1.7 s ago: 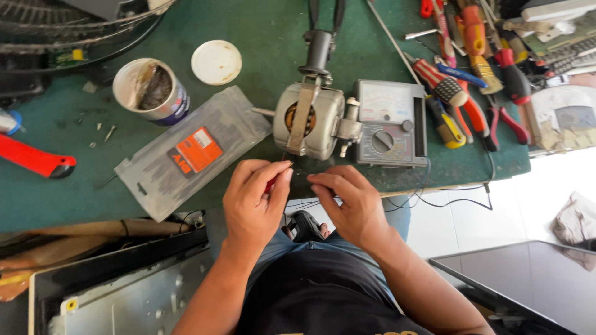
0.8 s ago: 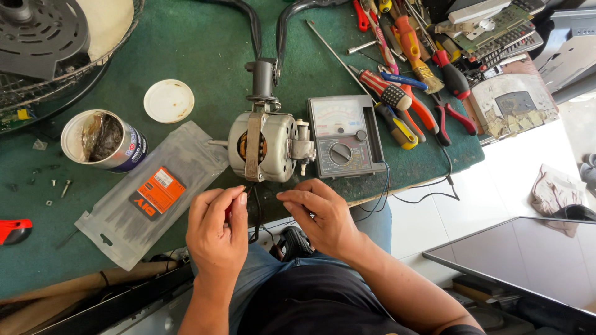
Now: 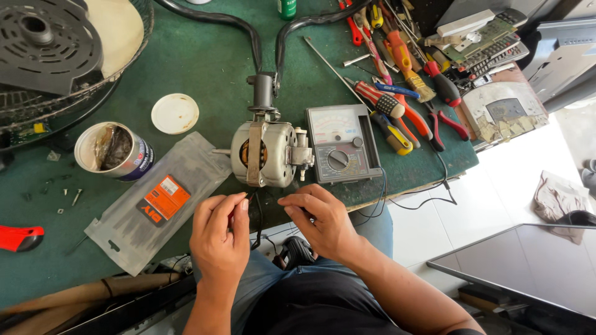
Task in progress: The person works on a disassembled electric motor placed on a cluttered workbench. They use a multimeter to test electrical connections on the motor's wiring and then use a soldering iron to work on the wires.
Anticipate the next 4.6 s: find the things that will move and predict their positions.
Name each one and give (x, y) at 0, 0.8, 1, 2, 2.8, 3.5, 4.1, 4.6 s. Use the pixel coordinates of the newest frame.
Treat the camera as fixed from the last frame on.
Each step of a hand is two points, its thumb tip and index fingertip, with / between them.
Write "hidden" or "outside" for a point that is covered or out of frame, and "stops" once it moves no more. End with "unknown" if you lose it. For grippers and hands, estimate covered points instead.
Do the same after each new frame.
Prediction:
black multimeter probe: (309, 217) hidden hidden hidden (282, 197) (302, 212) (299, 221) (302, 220)
right hand: (289, 207)/(282, 202) (259, 183)/(262, 181) (268, 185)/(276, 194) (269, 182)/(270, 192) (265, 183)/(267, 190) (297, 214)/(293, 202) (280, 209)/(275, 205) (286, 209)/(275, 204)

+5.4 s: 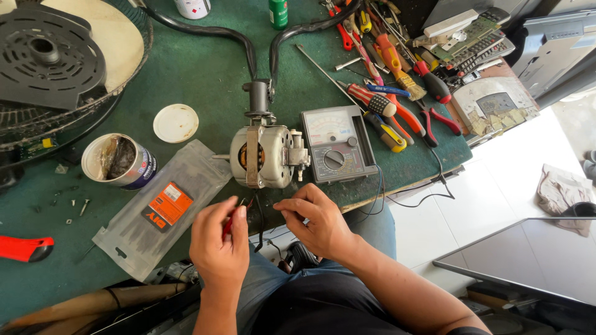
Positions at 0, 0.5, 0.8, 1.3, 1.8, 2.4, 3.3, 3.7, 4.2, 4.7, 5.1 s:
red multimeter probe: (227, 226) (225, 219) (224, 214) (222, 206) (290, 259) (346, 240) (340, 256) (336, 252) hidden hidden hidden
black multimeter probe: (303, 220) (301, 220) (301, 220) (303, 219) (305, 259) (312, 267) (297, 264) (325, 260) hidden hidden hidden
small black capacitor with red leads: hidden hidden hidden hidden (209, 220) (231, 262) (281, 278) (267, 281) (289, 284) (279, 275) (275, 269)
left hand: (238, 211)/(233, 200) (240, 192)/(243, 187) (238, 193)/(244, 188) (229, 196)/(224, 181) (264, 261)/(253, 241) (245, 263)/(244, 246) (301, 280)/(290, 257) (287, 267)/(286, 263) (312, 274)/(312, 269) (300, 264)/(302, 260) (294, 253)/(297, 248)
right hand: (285, 210)/(276, 205) (284, 210)/(277, 207) (282, 208)/(276, 205) (283, 208)/(277, 202) (292, 266)/(287, 256) (317, 256)/(317, 253) (302, 268)/(306, 266) (323, 272)/(309, 250) (309, 279)/(299, 270) (307, 269)/(302, 263) (304, 270)/(302, 259)

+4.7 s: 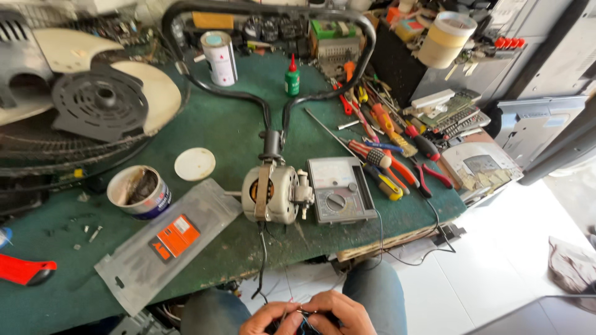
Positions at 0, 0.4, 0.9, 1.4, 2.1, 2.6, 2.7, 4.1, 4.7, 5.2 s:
red multimeter probe: hidden hidden hidden hidden (340, 284) (327, 292) (329, 293) (327, 294) (329, 295) (316, 299)
black multimeter probe: hidden hidden hidden hidden (346, 281) (322, 287) (324, 287) hidden hidden (307, 303)
small black capacitor with red leads: (277, 325) (273, 320) (278, 328) (283, 326) (284, 318) (277, 325) (277, 322) (264, 323) (285, 327) (279, 319)
left hand: (300, 313)/(302, 310) (294, 302)/(297, 299) (299, 315)/(304, 313) (304, 318)/(305, 307) (281, 299)/(291, 301) (273, 303)/(288, 297) (276, 305)/(288, 291) (275, 313)/(280, 310) (291, 306)/(296, 298) (293, 308)/(298, 297)
right hand: (308, 314)/(304, 307) (305, 316)/(303, 305) (305, 319)/(302, 313) (302, 324)/(306, 314) (342, 290)/(334, 283) (308, 287)/(308, 292) (313, 287)/(312, 294) (315, 293)/(330, 314) (327, 302)/(310, 282) (309, 312)/(306, 285)

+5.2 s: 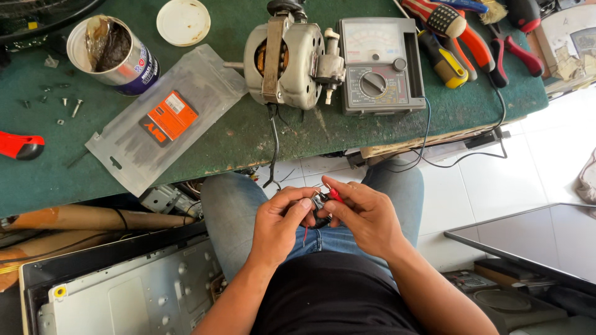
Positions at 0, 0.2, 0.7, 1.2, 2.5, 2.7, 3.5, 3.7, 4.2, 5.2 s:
red multimeter probe: (334, 195) (332, 195) (340, 207) (336, 208) (350, 211) (338, 221) (320, 193) (318, 187) (320, 191) (329, 200)
black multimeter probe: (324, 197) (321, 199) (312, 183) (315, 181) (329, 202) (332, 196) (362, 185) (343, 213) (330, 217) (353, 219)
small black capacitor with red leads: (292, 210) (291, 211) (289, 202) (288, 200) (289, 197) (293, 205) (276, 194) (288, 197) (290, 198) (304, 207)
left hand: (309, 201)/(314, 190) (317, 202)/(316, 192) (288, 176)/(291, 174) (283, 176)/(286, 174) (308, 189)/(311, 186) (314, 194)/(317, 187) (295, 181)/(300, 181) (290, 174)/(293, 171) (293, 174)/(296, 172) (309, 187)/(314, 186)
right hand: (326, 206)/(325, 180) (325, 207)/(325, 182) (338, 213)/(335, 187) (339, 212)/(341, 205) (353, 214)/(347, 209) (341, 222)/(336, 217) (359, 200)/(349, 202) (351, 216)/(349, 203) (339, 217)/(334, 213) (352, 225)/(343, 220)

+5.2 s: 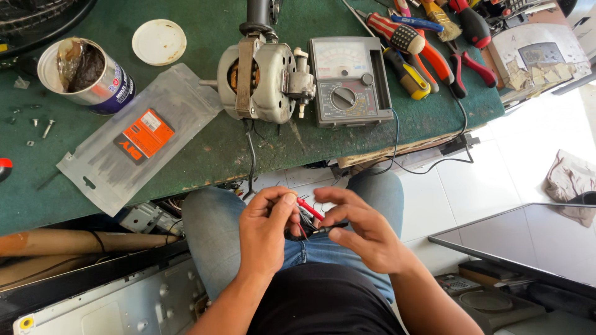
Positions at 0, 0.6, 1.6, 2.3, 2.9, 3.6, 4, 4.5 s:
red multimeter probe: (310, 209) (338, 183) (318, 225) (315, 229) (337, 228) hidden hidden hidden
black multimeter probe: (333, 226) (328, 206) (310, 197) (310, 199) (317, 213) hidden hidden hidden
small black capacitor with red leads: (286, 218) (284, 216) (264, 202) (264, 205) (278, 221) (263, 237) (274, 256) (204, 239)
left hand: (290, 197)/(295, 197) (307, 207)/(308, 199) (282, 190)/(285, 187) (283, 192)/(287, 192) (295, 211)/(300, 204) (290, 229)/(289, 219) (292, 241)/(294, 237) (233, 217)/(233, 214)
right hand: (333, 232)/(324, 228) (329, 212)/(327, 203) (330, 223)/(323, 219) (334, 227)/(327, 225) (324, 225)/(321, 213) (303, 225)/(301, 215) (297, 234)/(297, 236) (343, 184)/(347, 196)

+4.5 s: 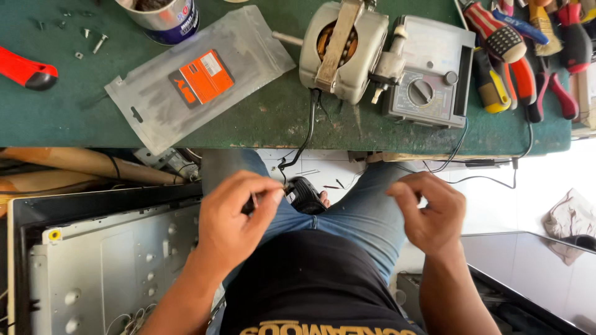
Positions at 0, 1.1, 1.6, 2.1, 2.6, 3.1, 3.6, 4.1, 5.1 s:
small black capacitor with red leads: (250, 205) (304, 142) (302, 143) (302, 131) (301, 116) (296, 114) (297, 116) (298, 120) (309, 118)
black motor lead wires: (311, 126) (316, 115) (317, 115) (320, 107) (324, 103) (322, 103) (324, 105) (325, 107) (336, 105)
left hand: (282, 189)/(284, 186) (315, 119)/(318, 120) (311, 121)/(317, 125) (319, 121)/(325, 115) (325, 111)/(323, 108) (321, 111)/(320, 109) (324, 113)/(325, 107) (324, 113)/(327, 109) (328, 112)/(330, 114)
right hand: (394, 181)/(394, 193) (337, 125)/(338, 119) (333, 124)/(333, 120) (338, 119)/(334, 125) (336, 122)/(330, 123) (348, 127)/(351, 117) (333, 121)/(333, 117) (343, 131)/(345, 120) (347, 120)/(346, 115)

